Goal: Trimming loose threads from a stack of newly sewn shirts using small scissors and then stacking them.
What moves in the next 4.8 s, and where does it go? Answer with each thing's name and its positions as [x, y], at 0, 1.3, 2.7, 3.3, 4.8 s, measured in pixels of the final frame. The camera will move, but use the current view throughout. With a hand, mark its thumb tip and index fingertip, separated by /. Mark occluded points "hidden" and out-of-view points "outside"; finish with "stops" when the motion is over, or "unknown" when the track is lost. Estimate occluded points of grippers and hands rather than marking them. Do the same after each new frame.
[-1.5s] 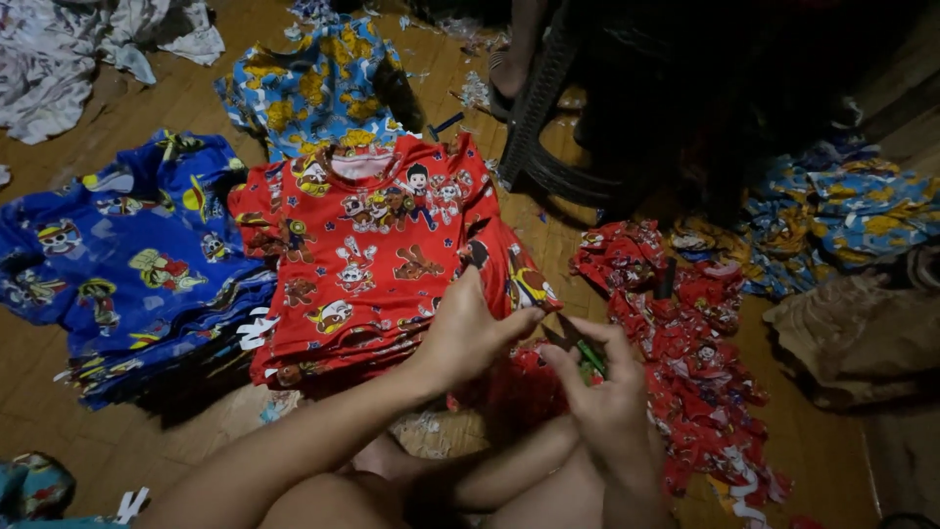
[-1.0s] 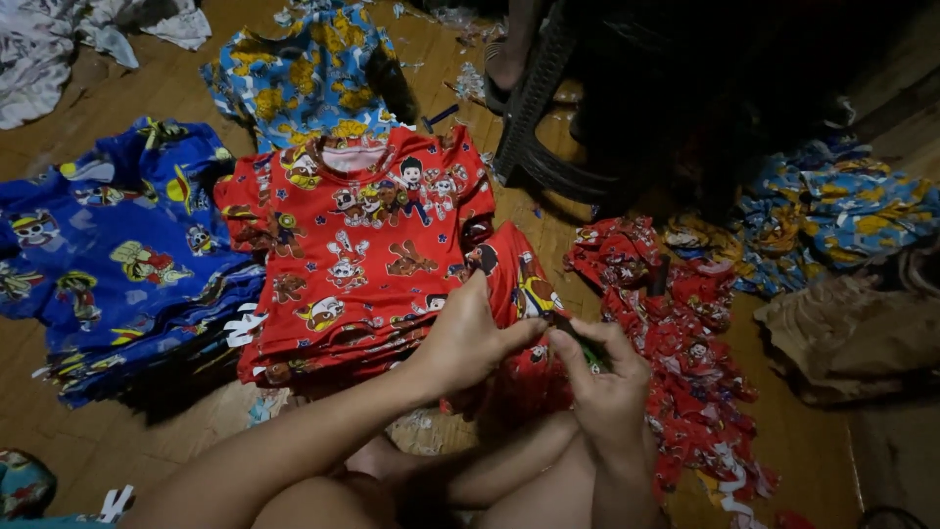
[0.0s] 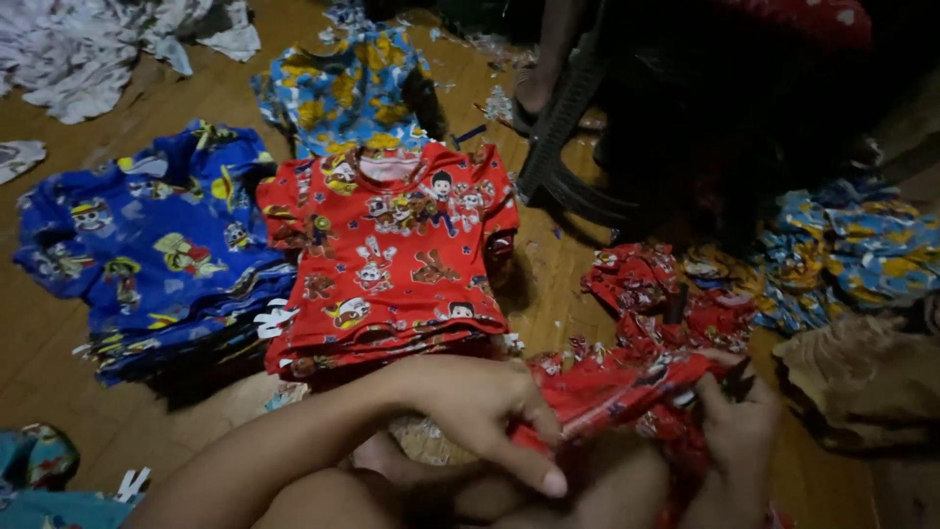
small green thread snips: [737, 385] hidden [622, 357] [638, 343] [606, 353]
red cartoon-print shirt: [617, 397] [554, 421] [543, 339] [543, 338] [513, 382]
left hand: [545, 485]/[508, 471] [551, 425]/[555, 429] [558, 337]/[561, 298] [552, 339]/[549, 307] [513, 375]/[519, 360]
right hand: [700, 374]/[702, 355] [596, 381]/[593, 358] [597, 361]/[614, 335] [628, 361]/[641, 339] [557, 361]/[553, 353]

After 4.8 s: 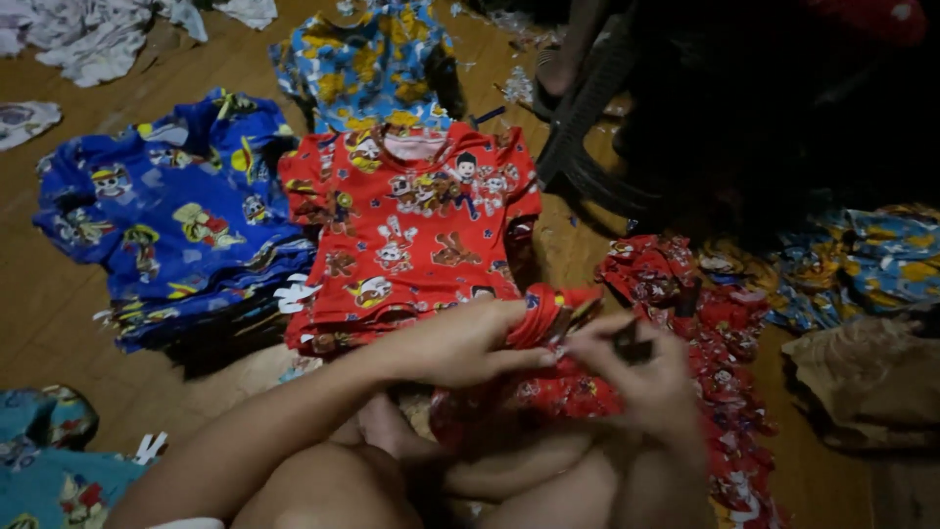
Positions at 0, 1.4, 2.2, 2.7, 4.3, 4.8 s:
small green thread snips: [632, 344] [589, 248] [636, 127] [672, 31] hidden hidden
red cartoon-print shirt: [536, 367] [426, 292] [484, 34] [439, 172] [413, 229] [400, 229]
left hand: [539, 361]/[545, 346] [331, 240]/[324, 202] unknown
right hand: [580, 349]/[576, 341] [550, 260]/[554, 230] [716, 121]/[699, 90] [645, 46]/[628, 27] [496, 173]/[491, 156] [570, 230]/[560, 224]

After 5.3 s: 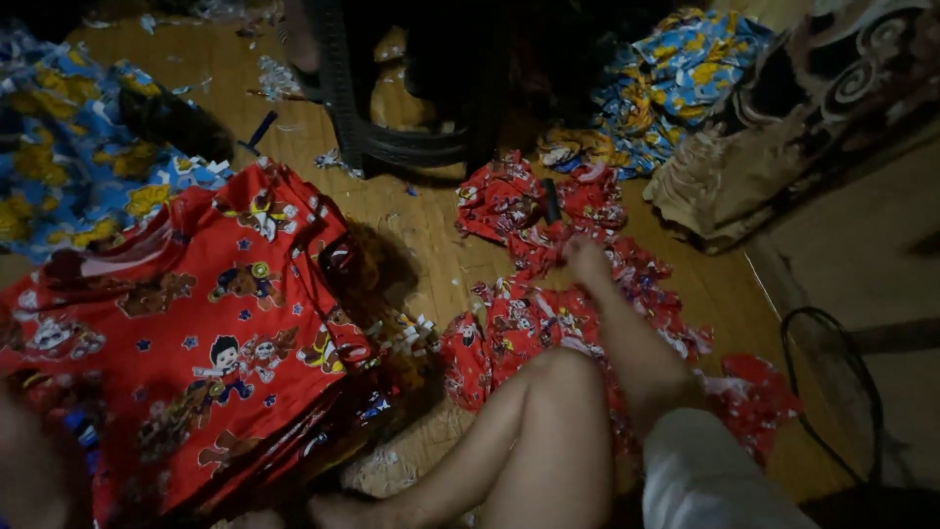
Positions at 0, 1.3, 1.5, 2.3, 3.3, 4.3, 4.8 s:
small green thread snips: hidden [498, 365] [522, 357] hidden [485, 359] stops
red cartoon-print shirt: hidden [428, 472] [458, 434] [416, 406] [373, 385] [374, 398] [372, 400]
left hand: [52, 403]/[36, 374] [437, 497]/[436, 470] [446, 501]/[439, 474] [385, 425]/[405, 340] [380, 396]/[364, 319] [371, 377]/[371, 332] [378, 383]/[378, 340]
right hand: [569, 249]/[567, 250] [468, 402]/[447, 348] [486, 386]/[482, 380] [463, 343]/[431, 328] [465, 384]/[470, 336] stops

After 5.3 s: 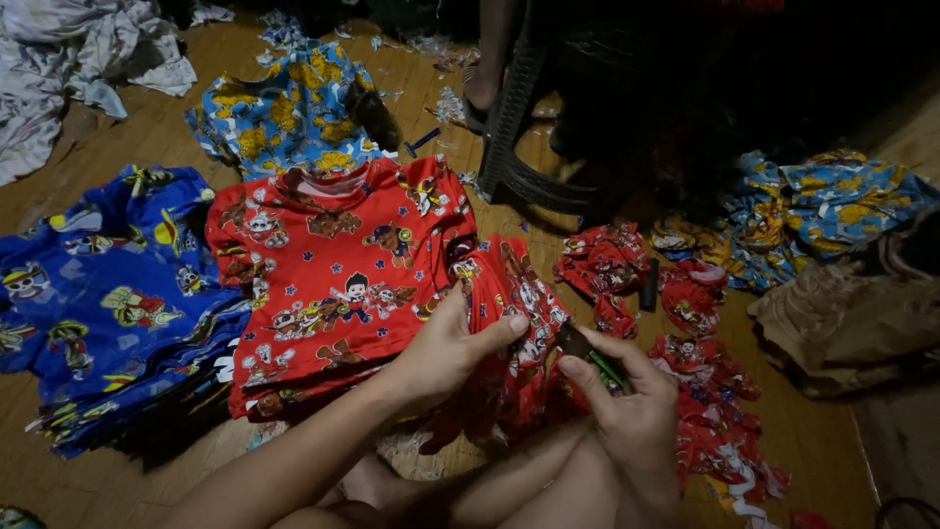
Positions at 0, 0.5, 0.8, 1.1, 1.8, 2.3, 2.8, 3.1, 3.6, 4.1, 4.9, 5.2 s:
small green thread snips: [595, 359] [593, 359] [590, 359] [611, 345] [667, 348] [590, 372] [605, 362] [587, 346] [597, 346] [609, 345] [596, 205] [498, 291]
red cartoon-print shirt: [502, 338] [508, 345] [508, 345] [510, 346] [536, 394] [506, 401] [511, 382] [491, 365] [492, 380] [493, 330] [401, 299] [342, 285]
left hand: [522, 322]/[527, 304] [522, 329]/[524, 305] [521, 328]/[528, 306] [523, 334]/[528, 303] [504, 367]/[447, 400] [505, 316]/[537, 368] [524, 335]/[545, 310] [479, 310]/[476, 288] [497, 306]/[512, 336] [472, 273]/[467, 314] [313, 252]/[305, 211] [253, 316]/[253, 302]
right hand: [567, 368]/[581, 332] [564, 369]/[577, 335] [568, 368]/[579, 339] [589, 362]/[602, 315] [620, 355]/[616, 330] [549, 394]/[537, 348] [555, 387]/[573, 298] [545, 368]/[550, 338] [559, 350]/[532, 346] [587, 363]/[602, 325] [547, 213]/[568, 210] [475, 289]/[470, 287]

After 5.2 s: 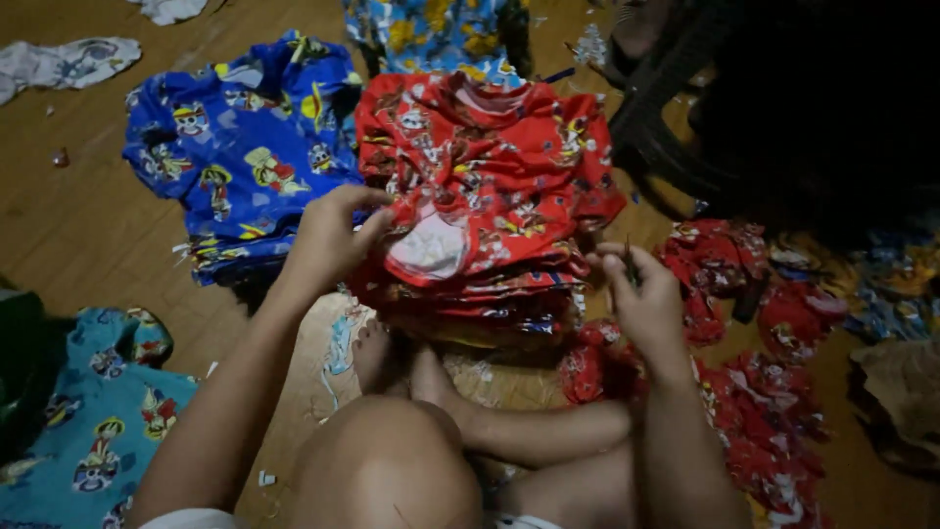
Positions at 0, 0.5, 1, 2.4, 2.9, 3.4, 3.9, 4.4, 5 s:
small green thread snips: [632, 267] [485, 206] [653, 316] [917, 33] [663, 268] [770, 302] [840, 316] [698, 345] [725, 380]
red cartoon-print shirt: [477, 213] [454, 189] [483, 210] [556, 64] [493, 182] stops
red cartoon-print shirt: hidden hidden hidden hidden hidden [704, 333] [730, 359] [626, 297] [654, 372]
left hand: [386, 218]/[388, 204] [402, 265]/[390, 240] [409, 249]/[415, 240] outside [359, 300]/[353, 249] [411, 271]/[418, 233] [735, 339]/[733, 280] [622, 279]/[641, 254] [648, 387]/[694, 301]
right hand: [608, 258]/[600, 253] [474, 227]/[472, 198] [623, 321]/[627, 312] [843, 29]/outside [638, 281]/[629, 264] [739, 321]/[741, 322] [810, 295]/[798, 292] [645, 346]/[677, 301] [683, 364]/[685, 352]

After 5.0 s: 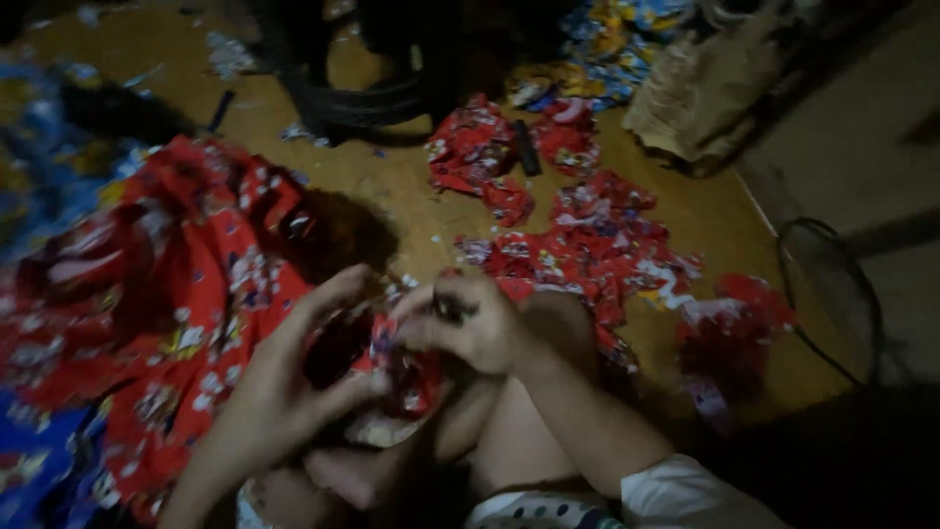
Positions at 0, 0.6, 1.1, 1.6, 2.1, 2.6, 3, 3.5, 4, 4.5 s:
small green thread snips: [449, 309] [509, 240] [509, 240] [504, 266] [498, 299] [490, 343] [445, 275] [441, 270] [461, 250] [422, 275]
red cartoon-print shirt: [385, 364] [399, 344] [355, 320] [413, 333] [430, 493] [344, 365] [378, 372] [388, 338] [371, 340] [350, 389]
left hand: [384, 387]/[361, 279] [323, 329]/[331, 346] [177, 290]/[223, 286] [379, 301]/[380, 254] [409, 403]/[426, 384] [328, 344]/[328, 307] [346, 396]/[335, 361] [394, 380]/[368, 334] [323, 334]/[334, 336] [277, 314]/[310, 352]
right hand: [409, 330]/[402, 319] [451, 272]/[457, 247] [482, 272]/[475, 250] [356, 513]/outside [437, 483]/[417, 513] [468, 396]/[438, 368] [409, 315]/[404, 291] [407, 294]/[405, 277] [450, 242]/[443, 277] [385, 320]/[385, 292]

